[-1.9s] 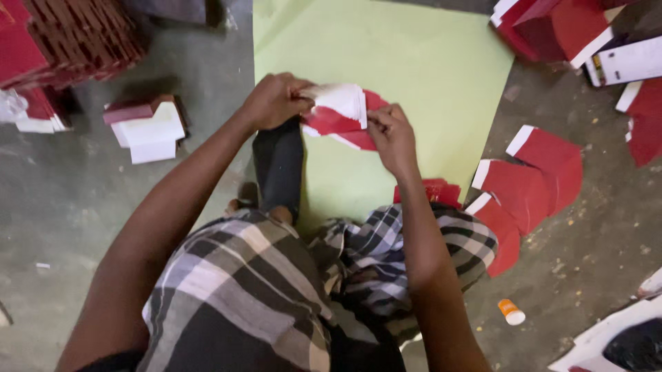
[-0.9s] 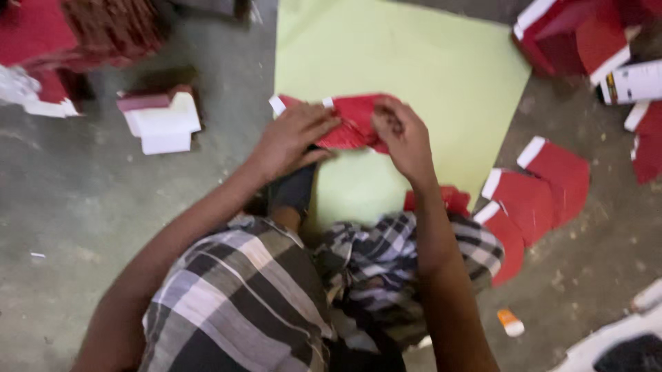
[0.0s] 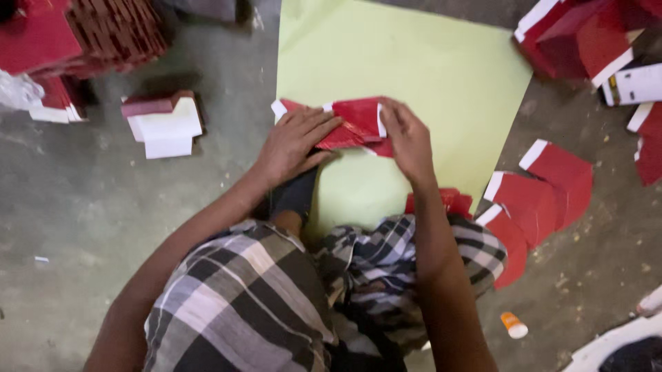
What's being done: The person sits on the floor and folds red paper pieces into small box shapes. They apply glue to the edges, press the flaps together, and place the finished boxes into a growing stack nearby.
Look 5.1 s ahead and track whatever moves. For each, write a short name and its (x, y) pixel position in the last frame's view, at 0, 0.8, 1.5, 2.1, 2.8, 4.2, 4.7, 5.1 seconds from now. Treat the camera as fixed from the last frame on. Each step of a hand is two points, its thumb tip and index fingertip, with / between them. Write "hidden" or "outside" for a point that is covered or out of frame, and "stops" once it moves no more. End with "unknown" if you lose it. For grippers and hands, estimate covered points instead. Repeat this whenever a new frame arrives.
stack of red paper box blanks: (346, 124) (371, 132) (397, 140) (408, 141) (417, 141) (436, 141) (434, 138) (442, 136)
left hand: (333, 153)/(340, 112) (349, 166)/(356, 133) (377, 172)/(385, 134) (386, 172)/(396, 136) (392, 175)/(401, 137) (411, 171)/(417, 139) (411, 171)/(418, 141) (401, 157)/(428, 130)
right hand: (386, 107)/(380, 99) (384, 134)/(388, 115) (429, 123)/(426, 116) (446, 134)/(444, 134) (438, 140)/(455, 118) (468, 123)/(458, 117) (462, 125)/(465, 112) (476, 139)/(478, 125)

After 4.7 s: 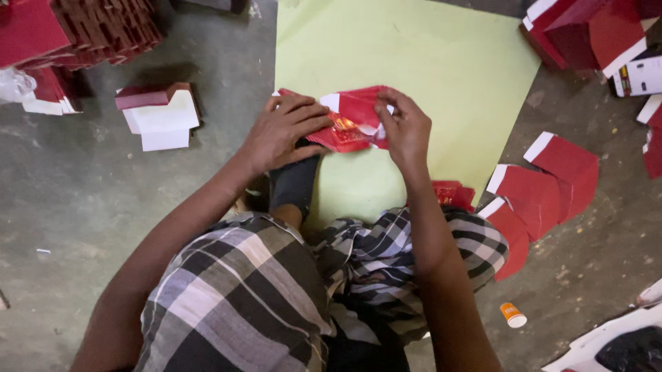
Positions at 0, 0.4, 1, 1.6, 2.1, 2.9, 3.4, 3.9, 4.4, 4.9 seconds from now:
stack of red paper box blanks: (348, 118) (355, 116) (332, 120) (334, 129) (344, 119) (355, 122) (364, 124) (368, 124) (366, 130) (371, 132)
left hand: (322, 154)/(328, 121) (314, 139)/(335, 108) (308, 112)/(313, 96) (303, 157)/(316, 122) (318, 149)/(327, 114) (330, 154)/(338, 119) (341, 160)/(349, 120) (345, 161)/(351, 120) (342, 161)/(349, 131) (347, 168)/(355, 129)
right hand: (378, 103)/(383, 89) (393, 119)/(396, 103) (361, 125)/(360, 106) (366, 125)/(364, 115) (372, 108)/(369, 97) (378, 111)/(379, 99) (384, 117)/(394, 107) (387, 115)/(391, 100) (383, 115)/(384, 102) (393, 127)/(405, 110)

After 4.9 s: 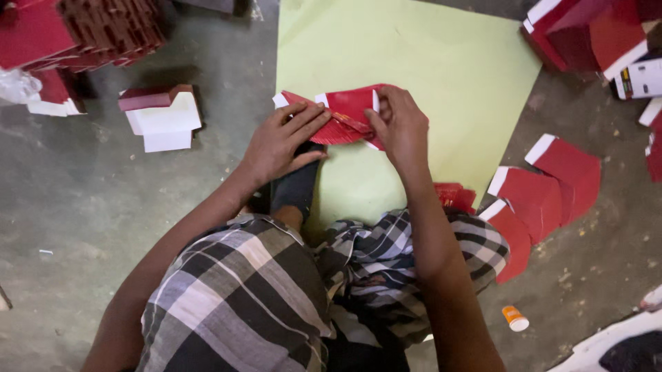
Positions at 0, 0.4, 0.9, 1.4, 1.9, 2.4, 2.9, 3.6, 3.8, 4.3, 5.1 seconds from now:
stack of red paper box blanks: (345, 117) (347, 119) (351, 119) (354, 117) (351, 117) (353, 121) (358, 124) (369, 131) (369, 136) (359, 135) (357, 149)
left hand: (322, 156)/(327, 112) (323, 156)/(328, 115) (328, 152)/(331, 117) (334, 148)/(339, 111) (327, 149)/(331, 112) (317, 145)/(335, 118) (323, 151)/(339, 122) (331, 146)/(348, 126) (334, 153)/(353, 135) (324, 153)/(343, 135) (331, 164)/(340, 151)
right hand: (370, 112)/(381, 93) (367, 113)/(372, 97) (366, 118)/(376, 96) (362, 123)/(372, 102) (373, 112)/(384, 103) (371, 111)/(371, 102) (373, 114)/(374, 101) (380, 131)/(389, 117) (392, 132)/(400, 124) (375, 133)/(382, 124) (362, 152)/(373, 130)

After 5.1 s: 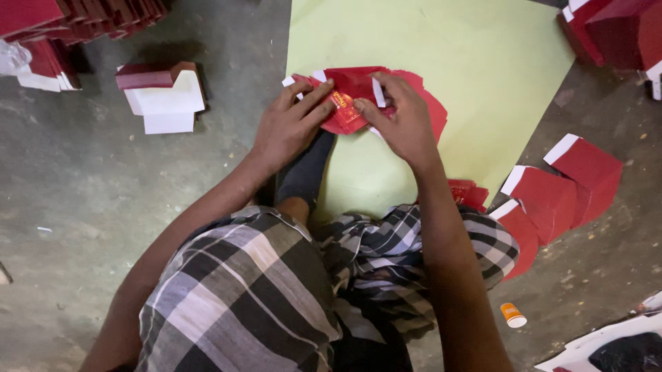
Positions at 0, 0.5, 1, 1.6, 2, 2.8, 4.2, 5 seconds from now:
stack of red paper box blanks: (352, 100) (347, 98) (343, 97) (344, 87) (341, 85) (350, 81) (344, 71) (343, 68)
left hand: (319, 119)/(331, 101) (315, 118)/(332, 95) (314, 117)/(329, 96) (312, 111)/(326, 86) (309, 106)/(324, 82) (317, 105)/(331, 81) (314, 97)/(325, 70) (317, 93)/(321, 68)
right hand: (359, 104)/(374, 75) (366, 89)/(374, 73) (360, 86)/(367, 70) (368, 80)/(373, 69) (353, 78)/(368, 58) (372, 77)/(382, 68) (366, 64)/(374, 55) (348, 61)/(358, 46)

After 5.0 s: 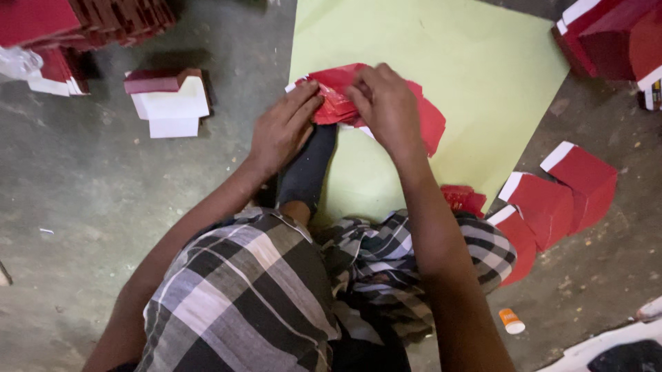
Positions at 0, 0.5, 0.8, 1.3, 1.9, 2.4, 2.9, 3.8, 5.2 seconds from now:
stack of red paper box blanks: (339, 97) (338, 93) (334, 94) (331, 91) (324, 87) (320, 81) (323, 84) (326, 78) (324, 93)
left hand: (313, 121)/(317, 98) (311, 113)/(317, 90) (309, 113)/(313, 90) (308, 114)/(312, 89) (302, 108)/(305, 83) (303, 105)/(303, 79) (300, 111)/(300, 87) (293, 84)/(292, 46) (271, 81)/(267, 44)
right hand: (344, 92)/(354, 76) (345, 92)/(357, 77) (341, 83)/(349, 68) (337, 78)/(341, 63) (329, 80)/(342, 61) (326, 79)/(338, 58) (337, 73)/(338, 58) (329, 64)/(314, 32) (222, 119)/(230, 102)

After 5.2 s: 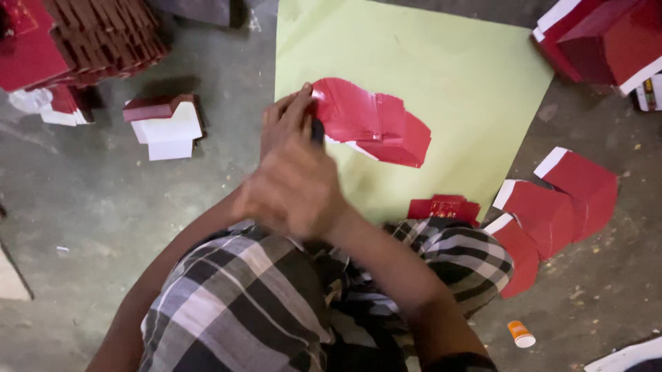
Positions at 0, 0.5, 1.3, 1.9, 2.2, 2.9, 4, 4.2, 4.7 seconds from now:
stack of red paper box blanks: (362, 121) (368, 124) (342, 114) (347, 123) (331, 116) (387, 207) (354, 122) (359, 119) (331, 120)
left hand: (314, 113)/(311, 81) (342, 119)/(327, 77) (339, 128)/(325, 69) (324, 153)/(332, 98) (332, 125)/(326, 87) (379, 208)/(391, 201) (337, 156)/(352, 96) (327, 101)/(339, 83) (327, 94)/(337, 85)
right hand: (276, 150)/(284, 134) (369, 141)/(380, 117) (334, 127)/(356, 93) (368, 103)/(406, 40) (377, 94)/(331, 49) (411, 208)/(487, 179) (339, 164)/(372, 110) (414, 130)/(439, 83) (328, 150)/(364, 92)

